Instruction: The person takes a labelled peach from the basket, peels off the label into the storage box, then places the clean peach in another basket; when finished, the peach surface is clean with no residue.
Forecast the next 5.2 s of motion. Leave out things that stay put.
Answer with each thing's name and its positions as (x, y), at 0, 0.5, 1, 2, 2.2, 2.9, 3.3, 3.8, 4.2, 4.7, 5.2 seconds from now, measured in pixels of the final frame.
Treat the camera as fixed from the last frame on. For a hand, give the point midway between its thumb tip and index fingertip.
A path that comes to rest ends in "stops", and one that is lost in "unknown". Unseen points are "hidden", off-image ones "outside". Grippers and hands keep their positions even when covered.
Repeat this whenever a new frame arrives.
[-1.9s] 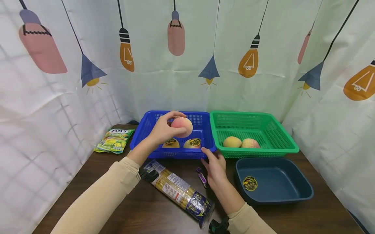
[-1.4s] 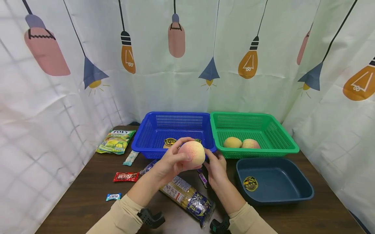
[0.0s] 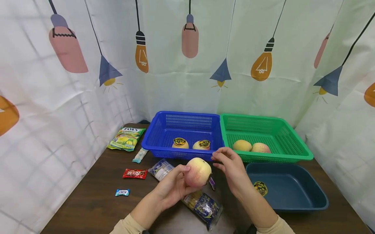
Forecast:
pale pink peach: (197, 172) (197, 173) (198, 173) (197, 172) (198, 172) (199, 174) (199, 174) (199, 175) (200, 176) (201, 177) (205, 178)
round black and gold label: hidden (205, 175) (205, 173) (221, 170) (234, 167) (261, 186) (261, 189) stops
left hand: (189, 168) (189, 166) (190, 168) (189, 168) (190, 169) (192, 171) (191, 171) (192, 172) (193, 173) (194, 173) (198, 174)
right hand: (209, 155) (198, 174) (196, 178) (223, 171) (234, 167) (253, 182) (250, 187) (254, 179) (275, 147) (295, 144) (294, 146)

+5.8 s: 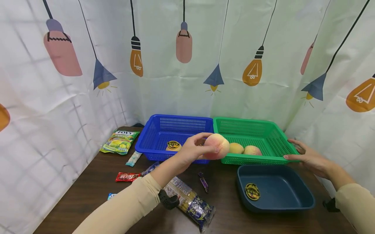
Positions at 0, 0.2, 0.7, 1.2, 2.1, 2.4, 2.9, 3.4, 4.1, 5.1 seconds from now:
pale pink peach: (217, 146) (219, 136) (230, 127) (230, 134) (274, 153) stops
yellow peach with red blush: (173, 148) (173, 148) (173, 148) (173, 148) (173, 148) (173, 148) (173, 148) (173, 148) (175, 147) (180, 136)
round black and gold label: (173, 144) (173, 144) (173, 144) (173, 144) (173, 144) (173, 144) (173, 144) (173, 144) hidden (172, 130)
left hand: (211, 143) (215, 133) (229, 127) (229, 132) (222, 132) (211, 131) (187, 137) (173, 144) (176, 150) (178, 132)
right hand: (285, 148) (285, 149) (285, 149) (284, 149) (286, 148) (285, 144) (258, 155) (210, 166) (204, 152) (204, 152)

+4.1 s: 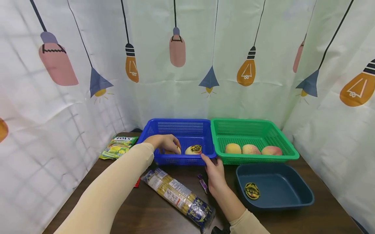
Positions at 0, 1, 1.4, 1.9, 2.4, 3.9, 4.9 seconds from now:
yellow peach with red blush: (173, 150) (176, 139) (180, 148) (190, 170) (188, 176) (181, 174) (181, 175)
round black and gold label: hidden (169, 133) (170, 145) (183, 169) (187, 175) (192, 167) (248, 180)
left hand: (174, 153) (174, 134) (177, 144) (188, 169) (187, 177) (181, 176) (181, 177)
right hand: (202, 153) (202, 153) (202, 153) (202, 153) (203, 155) (189, 169) (242, 179)

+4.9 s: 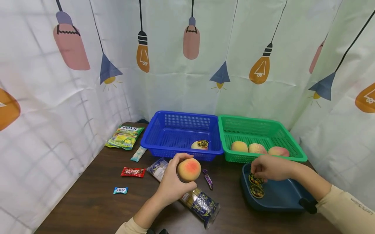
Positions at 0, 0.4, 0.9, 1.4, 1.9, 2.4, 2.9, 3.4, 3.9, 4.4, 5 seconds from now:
yellow peach with red blush: (189, 170) (189, 170) (189, 169) (189, 169) (189, 170) (191, 171) (210, 165) (233, 135) (239, 130) (240, 134) (263, 138)
round black and gold label: (255, 179) (256, 188) stops
left hand: (188, 171) (188, 172) (188, 171) (188, 171) (188, 171) (190, 173) (209, 166) (232, 137) (236, 132) (234, 129) (217, 134)
right hand: (249, 178) (249, 187) (247, 180) (272, 141) (293, 142) (293, 150) (292, 150) (292, 150) (292, 150) (292, 150) (288, 149)

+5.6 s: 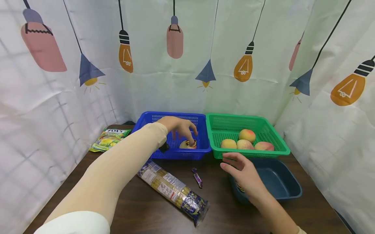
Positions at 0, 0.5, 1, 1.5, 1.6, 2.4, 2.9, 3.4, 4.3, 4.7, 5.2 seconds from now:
cream and pink peach: (187, 146) (187, 146) (189, 144) (187, 136) (185, 134) (185, 136) (185, 158) (183, 165) (183, 167) (181, 166) (180, 166)
round black and gold label: (192, 144) (192, 144) (195, 143) (191, 131) (188, 130) (184, 133) (182, 155) (179, 161) (188, 166) (187, 165) (186, 168)
left hand: (190, 142) (189, 146) (190, 146) (187, 135) (185, 133) (183, 133) (181, 154) (180, 163) (180, 166) stops
right hand: (218, 160) (199, 154) (199, 148) (199, 148) (199, 148) (199, 148) (199, 148) (201, 150) (175, 169) (177, 169) (184, 170)

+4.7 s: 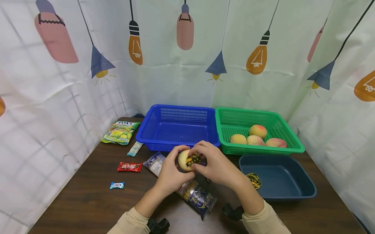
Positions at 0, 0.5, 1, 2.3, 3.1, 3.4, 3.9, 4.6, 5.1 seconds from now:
cream and pink peach: (188, 161) (187, 160) (187, 161) (188, 161) (188, 160) (188, 161) (188, 162) (190, 163) (215, 165)
round black and gold label: (195, 160) (193, 163) (195, 164) (254, 181) stops
left hand: (187, 161) (186, 162) (187, 162) (186, 163) (186, 162) (186, 162) (186, 163) (190, 165) (215, 166)
right hand: (184, 163) (191, 164) (189, 165) (247, 179) (245, 174) (253, 159) (285, 133) (290, 143) (291, 143)

